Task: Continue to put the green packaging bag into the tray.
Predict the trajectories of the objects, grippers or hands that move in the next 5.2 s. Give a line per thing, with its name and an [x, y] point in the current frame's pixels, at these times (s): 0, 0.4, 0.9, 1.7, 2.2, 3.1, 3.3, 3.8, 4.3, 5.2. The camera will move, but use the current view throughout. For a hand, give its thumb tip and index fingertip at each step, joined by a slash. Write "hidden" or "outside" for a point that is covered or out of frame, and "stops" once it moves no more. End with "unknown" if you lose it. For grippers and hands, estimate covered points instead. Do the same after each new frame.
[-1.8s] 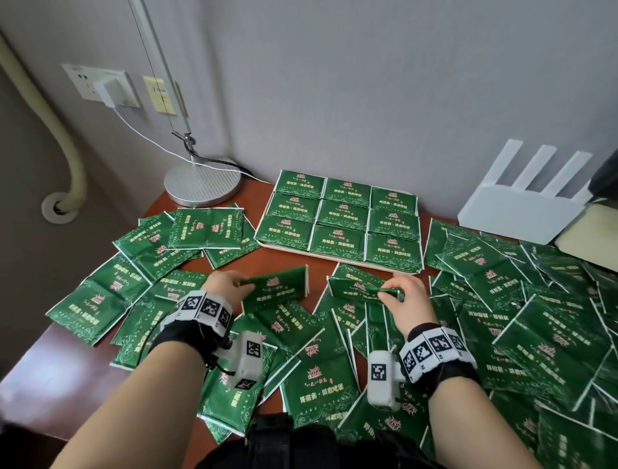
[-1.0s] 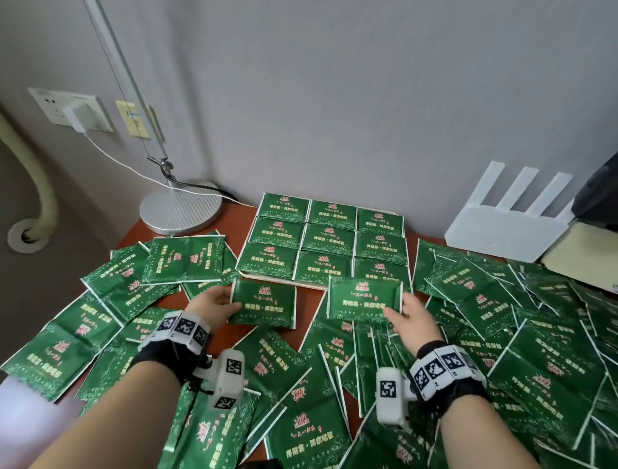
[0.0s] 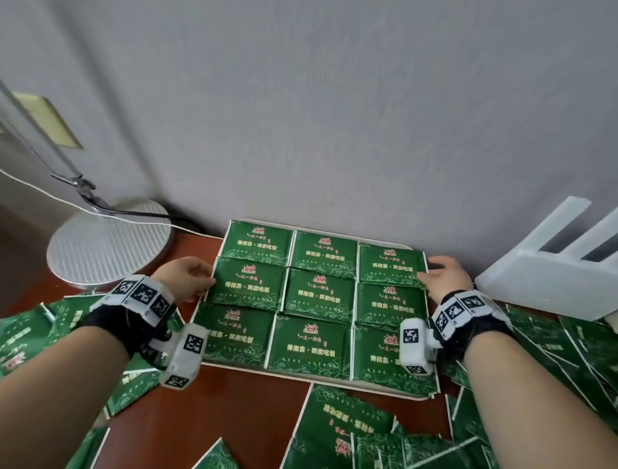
green packaging bag: [218, 458] [218, 458] [218, 458] outside [245, 458] [250, 436] [269, 413] outside outside [309, 380]
green packaging bag: hidden hidden hidden outside outside outside [418, 461] [424, 468] [364, 465] [410, 390]
left hand: [214, 280]/[212, 275] [212, 281]/[212, 274] [206, 281]/[202, 269] outside outside outside/[203, 464] [224, 466]/[220, 455] outside outside [272, 404]/[267, 383]
right hand: [418, 274]/[426, 262] [422, 277]/[425, 266] [422, 278]/[426, 263] outside outside outside/[458, 439] outside/[453, 439] outside outside [435, 415]/[434, 389]

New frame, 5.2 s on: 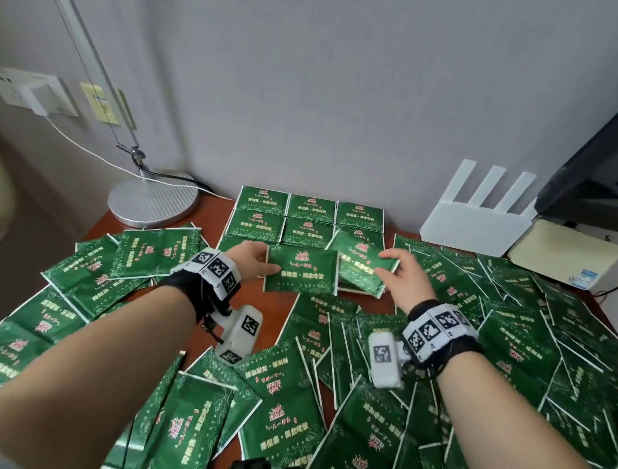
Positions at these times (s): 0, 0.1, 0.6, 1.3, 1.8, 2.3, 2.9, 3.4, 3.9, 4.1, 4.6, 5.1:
green packaging bag: [301, 270] [296, 250] [305, 229] stops
green packaging bag: [362, 261] [371, 248] [364, 242] [359, 242] stops
green packaging bag: [153, 406] [153, 406] [153, 406] [153, 406] [153, 406] [153, 406] [111, 398] [121, 400] [161, 369] [201, 348] [241, 381] [246, 320]
green packaging bag: [278, 401] [278, 401] [278, 401] [278, 401] [278, 401] [278, 401] [285, 393] [282, 393] [293, 335] [311, 328] [326, 322] [327, 300]
left hand: [280, 266]/[276, 262] [276, 249]/[270, 247] [289, 223]/[282, 220] [281, 223]/[279, 220] [235, 227]/[230, 218] [145, 386]/[159, 364] [107, 455]/[157, 401] [119, 432]/[103, 360] [128, 359]/[139, 313] [185, 334]/[192, 308] [229, 412]/[254, 346] [227, 305]/[242, 291]
right hand: [375, 268]/[375, 255] [389, 254]/[394, 237] [383, 237]/[392, 226] [381, 242]/[376, 239] [370, 234]/[368, 232] [291, 362]/[305, 331] [296, 413]/[320, 383] [287, 402]/[304, 366] [307, 330]/[317, 326] [332, 326]/[338, 300] [350, 325]/[345, 302] [351, 291]/[349, 284]

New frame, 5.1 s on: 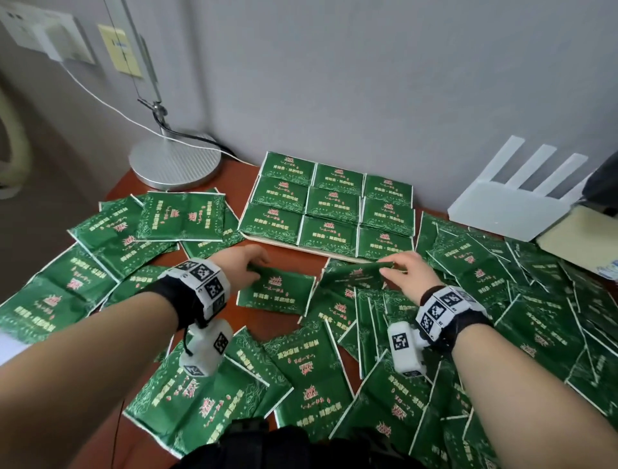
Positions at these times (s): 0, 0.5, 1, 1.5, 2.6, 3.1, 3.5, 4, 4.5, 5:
green packaging bag: [276, 290] [290, 283] [283, 266] [269, 218] stops
green packaging bag: [355, 276] [359, 275] [357, 276] [392, 219] [388, 216] stops
green packaging bag: [198, 398] [198, 398] [198, 398] [198, 398] [198, 398] [198, 398] [198, 398] [215, 394] [204, 401] [166, 404]
green packaging bag: [261, 367] [261, 367] [261, 367] [261, 367] [261, 367] [261, 367] [261, 367] [261, 367] [252, 365] [249, 397]
left hand: [259, 274]/[272, 261] [274, 271]/[283, 266] [261, 270]/[261, 255] [246, 214]/[247, 212] [244, 219]/[243, 215] [244, 214]/[240, 212] [236, 235]/[231, 225] [179, 435]/[202, 376] [151, 437]/[181, 406] [79, 416]/[155, 381]
right hand: [382, 268]/[379, 261] [378, 277]/[380, 274] [378, 281]/[385, 288] [414, 228]/[408, 224] [413, 222]/[413, 223] [419, 216]/[420, 216] [438, 190]/[435, 189] [293, 385]/[299, 362] [261, 404]/[281, 382] [291, 380]/[302, 351]

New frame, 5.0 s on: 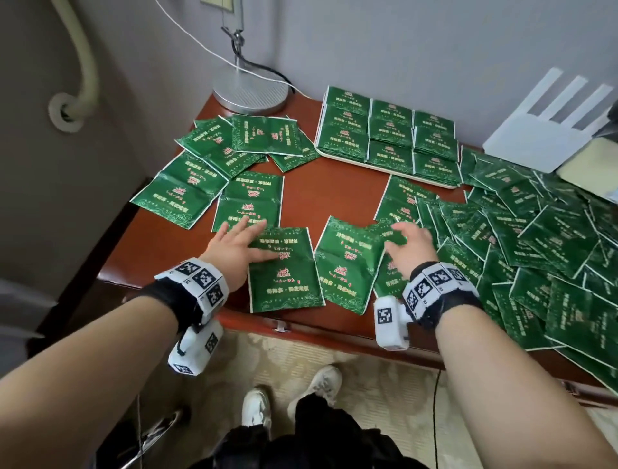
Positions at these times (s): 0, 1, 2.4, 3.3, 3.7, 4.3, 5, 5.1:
green packaging bag: [283, 268] [277, 258] [310, 242] [392, 152] [385, 157] [390, 157] stops
green packaging bag: [348, 263] [365, 265] [388, 245] [463, 158] [438, 168] stops
left hand: [233, 262]/[281, 244] [251, 254]/[239, 215] [291, 249]/[292, 243] [385, 142]/[374, 142] [374, 149]/[368, 147] [375, 148]/[369, 144] [396, 213]/[401, 215] [400, 239]/[402, 229]
right hand: [389, 242]/[393, 225] [387, 263]/[391, 228] [415, 250]/[420, 254] [493, 165]/[492, 162] [465, 168]/[463, 168] [473, 169]/[470, 169] [479, 231]/[470, 228] [466, 253]/[457, 239]

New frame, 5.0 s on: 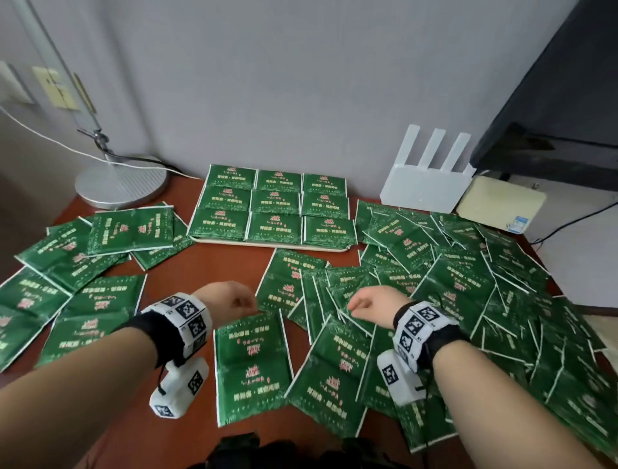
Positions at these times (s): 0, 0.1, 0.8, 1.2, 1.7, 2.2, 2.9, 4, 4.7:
green packaging bag: [253, 366] [253, 366] [224, 365] [232, 359] [212, 306] [206, 292] [212, 280] [233, 179] [233, 178]
green packaging bag: [333, 375] [333, 375] [297, 346] [308, 349] [312, 303] [299, 290] [297, 277] [286, 184] [283, 185]
left hand: [252, 308]/[260, 308] [260, 338]/[269, 321] [198, 354]/[196, 307] [204, 348]/[197, 324] [177, 290]/[176, 256] [172, 285]/[170, 285] [179, 293]/[181, 284] [212, 174]/[210, 175] [208, 177]/[208, 176]
right hand: [350, 311]/[345, 305] [341, 338]/[336, 318] [290, 309]/[289, 288] [302, 362]/[329, 328] [303, 309]/[327, 290] [307, 280]/[299, 274] [308, 283]/[312, 286] [299, 175]/[299, 180] [304, 180]/[307, 183]

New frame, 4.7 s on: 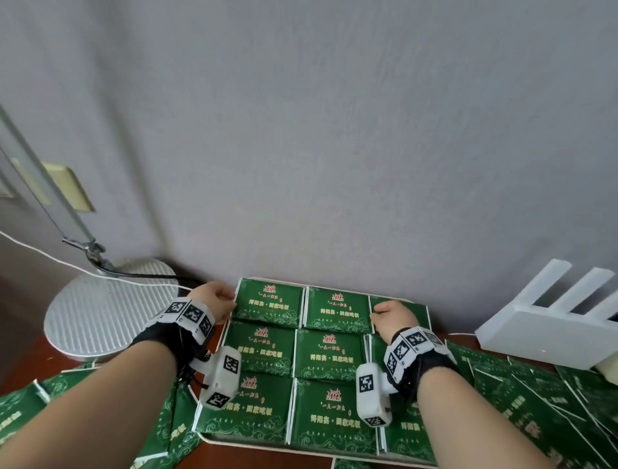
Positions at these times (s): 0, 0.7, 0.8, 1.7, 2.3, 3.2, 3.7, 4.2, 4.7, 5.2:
green packaging bag: hidden hidden outside outside outside outside outside outside [220, 360] [251, 342]
green packaging bag: outside outside outside outside outside outside outside outside [456, 362] [409, 314]
left hand: [234, 304]/[234, 301] outside outside outside outside outside outside outside [180, 386]/[175, 388] [220, 356]/[219, 350]
right hand: [372, 314]/[373, 313] outside outside outside outside outside outside outside [508, 377]/[495, 376] [436, 317]/[436, 319]

